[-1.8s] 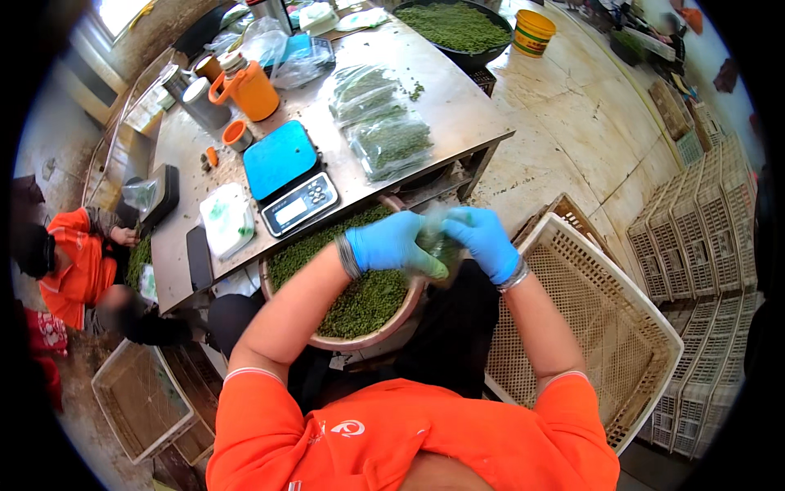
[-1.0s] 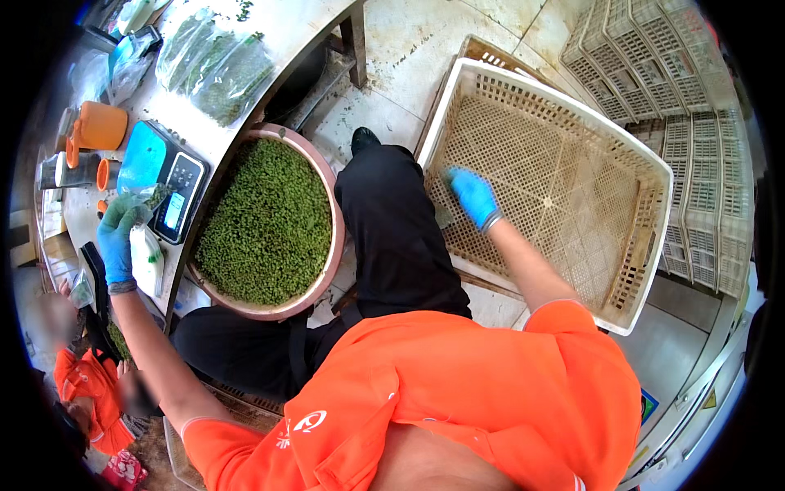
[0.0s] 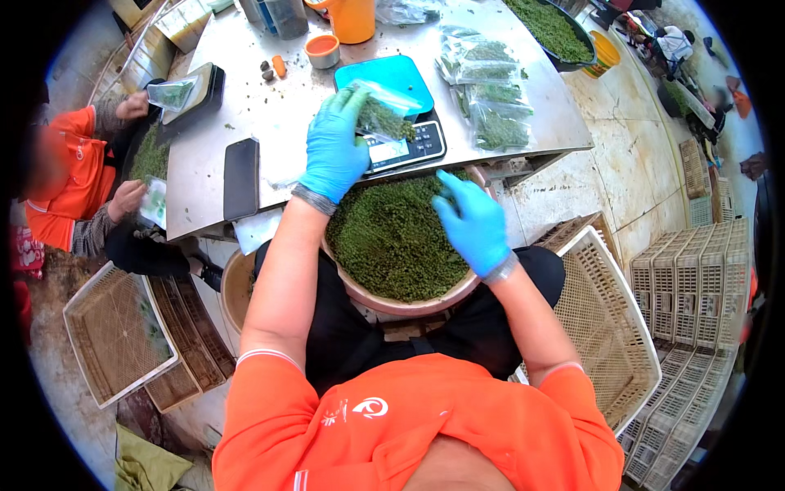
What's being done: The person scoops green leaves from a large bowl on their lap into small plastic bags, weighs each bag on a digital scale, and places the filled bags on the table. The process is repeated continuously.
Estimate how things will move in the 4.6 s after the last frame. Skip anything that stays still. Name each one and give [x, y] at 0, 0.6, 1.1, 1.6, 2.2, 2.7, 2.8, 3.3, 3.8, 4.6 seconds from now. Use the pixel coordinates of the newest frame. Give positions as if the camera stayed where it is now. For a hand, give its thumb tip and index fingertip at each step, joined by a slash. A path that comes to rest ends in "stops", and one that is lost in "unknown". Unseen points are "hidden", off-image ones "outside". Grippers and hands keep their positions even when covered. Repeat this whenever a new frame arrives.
small clear plastic bag of greens: [381, 113] [379, 105] [376, 105] [425, 163] [454, 198] [468, 153] [520, 190] [581, 279] hidden hidden
small clear plastic bag of greens: [500, 128] [500, 128] [500, 128] [500, 128] [500, 128] [500, 128] [500, 128] [501, 121] [389, 98] [395, 97]
left hand: [355, 133]/[367, 90] [393, 131]/[402, 108] [382, 141]/[359, 74] [438, 194]/[434, 147] [467, 216]/[457, 164] [487, 187]/[494, 178] [515, 210]/[522, 198] [477, 115]/[477, 109] [357, 99]/[360, 73] [370, 124]/[374, 78]
right hand: [445, 200]/[451, 174] [404, 231]/[401, 226] [395, 102]/[396, 97] [441, 202]/[437, 183] [459, 246]/[436, 211] [528, 181]/[528, 146] [531, 189]/[523, 177] [589, 280]/[583, 277] [516, 306]/[523, 296] [427, 259]/[433, 254]

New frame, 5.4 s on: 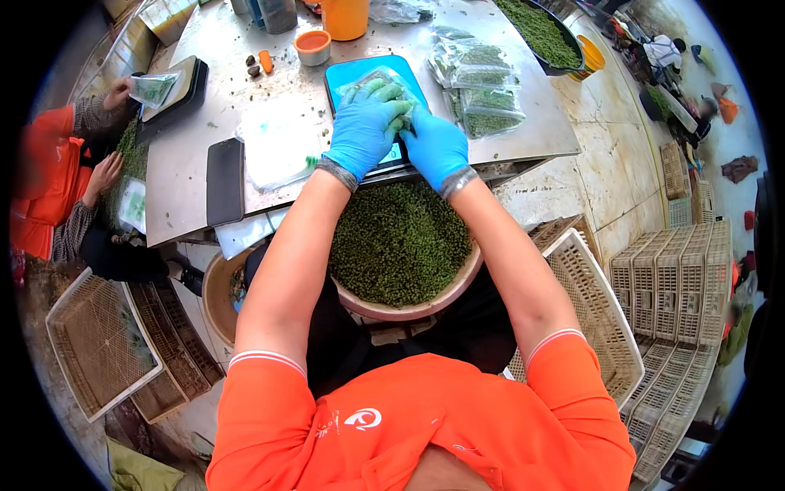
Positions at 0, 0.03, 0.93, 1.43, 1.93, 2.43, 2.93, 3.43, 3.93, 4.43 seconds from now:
small clear plastic bag of greens: [383, 98] [382, 99] [381, 98] [390, 102] [435, 159] [441, 204] [447, 213] [452, 218] [498, 174] [481, 191]
left hand: [396, 124]/[410, 103] [395, 123]/[408, 104] [384, 119]/[403, 97] [373, 123]/[388, 81] [430, 184]/[425, 153] [445, 222]/[436, 172] [448, 227]/[439, 172] [467, 237]/[464, 194] [487, 203]/[492, 194] [465, 44]/[461, 45]
right hand: [403, 134]/[409, 130] [402, 146]/[406, 143] [399, 122]/[410, 121] [419, 150]/[415, 135] [442, 117]/[435, 110] [452, 230]/[442, 206] [457, 250]/[442, 220] [461, 216]/[458, 214] [504, 181]/[501, 161] [503, 182]/[480, 175]

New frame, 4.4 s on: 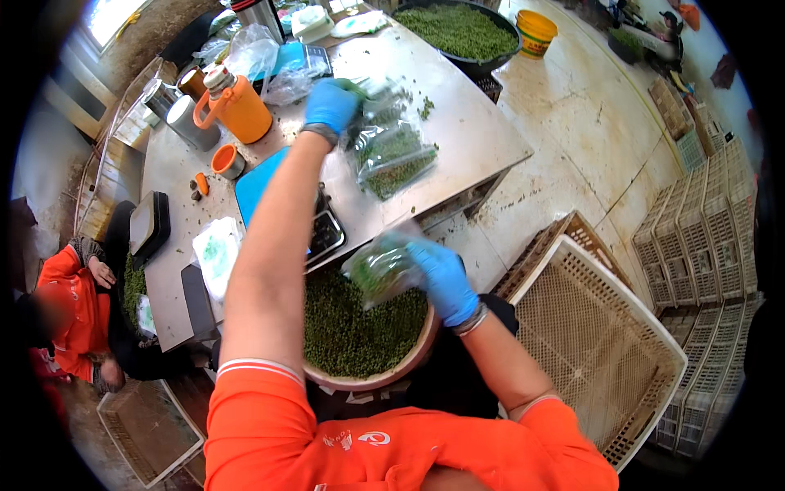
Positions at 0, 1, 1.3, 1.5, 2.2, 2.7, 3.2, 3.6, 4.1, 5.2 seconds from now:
small clear plastic bag of greens: [374, 101] [272, 211] [281, 211] [287, 203] [284, 211] [262, 222] [262, 222] [262, 222] [272, 206] [275, 209]
left hand: [354, 96]/[353, 97] [235, 224]/[224, 205] [265, 232]/[249, 195] [272, 220]/[263, 189] [284, 227]/[281, 195] [326, 319]/[334, 287] [337, 310]/[336, 306] [315, 302]/[313, 279] [289, 220]/[289, 208] [347, 322]/[343, 304]
right hand: [414, 243]/[392, 242] [525, 299]/[535, 284] [394, 320]/[390, 307] [387, 330]/[388, 328] [318, 248]/[319, 240] [328, 308]/[321, 290] [355, 287]/[361, 278] [361, 274]/[352, 254] [318, 264]/[327, 258] [338, 246]/[352, 241]

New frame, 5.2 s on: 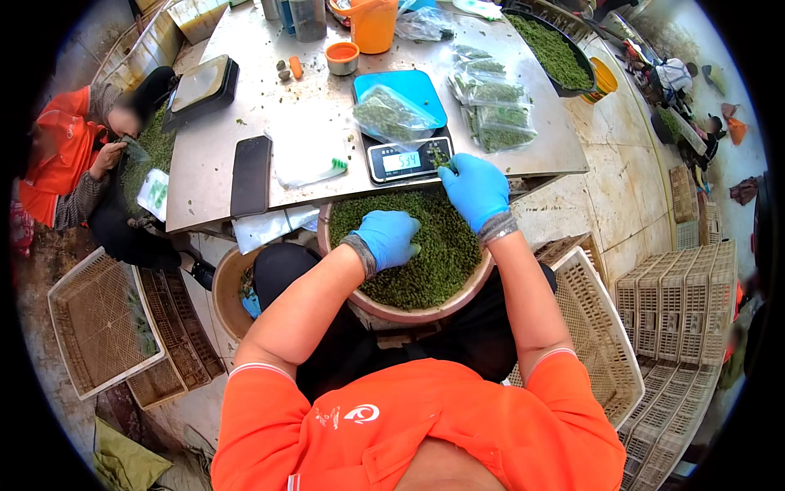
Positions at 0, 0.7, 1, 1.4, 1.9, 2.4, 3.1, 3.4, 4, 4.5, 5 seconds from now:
small clear plastic bag of greens: [392, 117] [411, 142] [435, 183] [446, 198] [449, 232] [508, 187] [595, 257] [557, 308] hidden hidden hidden
small clear plastic bag of greens: hidden hidden hidden hidden hidden hidden [494, 73] [371, 110] [383, 111] [400, 115] [400, 118]
left hand: [414, 248]/[410, 232] [412, 171]/[386, 107] [443, 217]/[440, 180] [447, 224]/[448, 171] [460, 248]/[464, 220] [505, 196]/[510, 187] [483, 70]/[482, 70] [357, 97]/[364, 90] [338, 112]/[335, 88] [375, 137]/[387, 87] [375, 133]/[394, 89]
right hand: [443, 173]/[454, 175] [414, 131]/[421, 125] [452, 174]/[445, 158] [447, 247]/[433, 212] [461, 241]/[451, 232] [514, 203]/[522, 164] [611, 259]/[603, 249] [568, 307]/[567, 300] [545, 271]/[559, 261] [426, 274]/[429, 273] [432, 179]/[432, 162]

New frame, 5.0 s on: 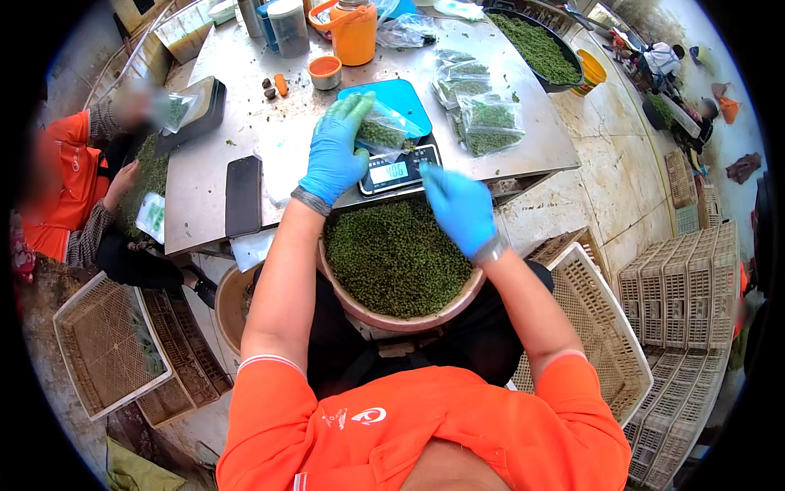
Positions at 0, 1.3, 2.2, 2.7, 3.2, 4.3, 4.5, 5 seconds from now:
small clear plastic bag of greens: [383, 129] [374, 125] [374, 124] [406, 153] [455, 213] [493, 223] [493, 170] [592, 255]
left hand: [360, 146]/[374, 101] [333, 144]/[330, 113] [377, 145]/[389, 120] [421, 174]/[397, 117] [462, 242]/[449, 186] [500, 238]/[503, 219] [509, 197]/[511, 192] [461, 85]/[459, 82]
right hand: [419, 188]/[418, 170] [440, 198]/[436, 197] [407, 219]/[410, 205] [405, 139]/[405, 132] [463, 238]/[456, 230] [503, 214]/[498, 205] [539, 193]/[539, 172] [609, 258]/[599, 251]

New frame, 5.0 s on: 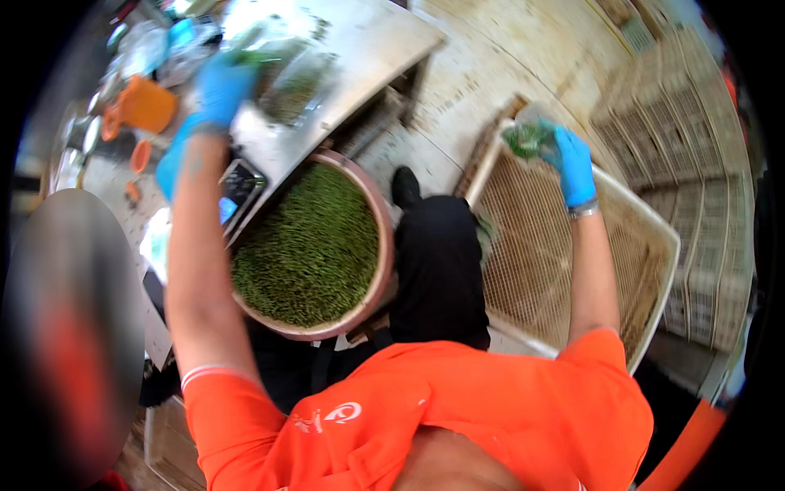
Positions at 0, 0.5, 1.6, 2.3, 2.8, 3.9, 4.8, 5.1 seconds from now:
small clear plastic bag of greens: [529, 135] [477, 222] hidden hidden hidden hidden hidden hidden
small clear plastic bag of greens: [267, 55] [187, 196] [199, 178] [193, 183] stops
left hand: [241, 68]/[242, 63] [148, 219]/[145, 198] [190, 202]/[166, 162] [200, 230]/[179, 194] [279, 256]/[277, 253] [286, 265]/[277, 241] [240, 247]/[220, 223] [211, 187]/[203, 172]
right hand: [553, 128]/[538, 124] [485, 207]/[484, 205] [283, 236]/[247, 216] [302, 233]/[305, 223] [287, 267]/[296, 257] [256, 185]/[250, 177] [243, 205]/[232, 190] [238, 193]/[244, 185]

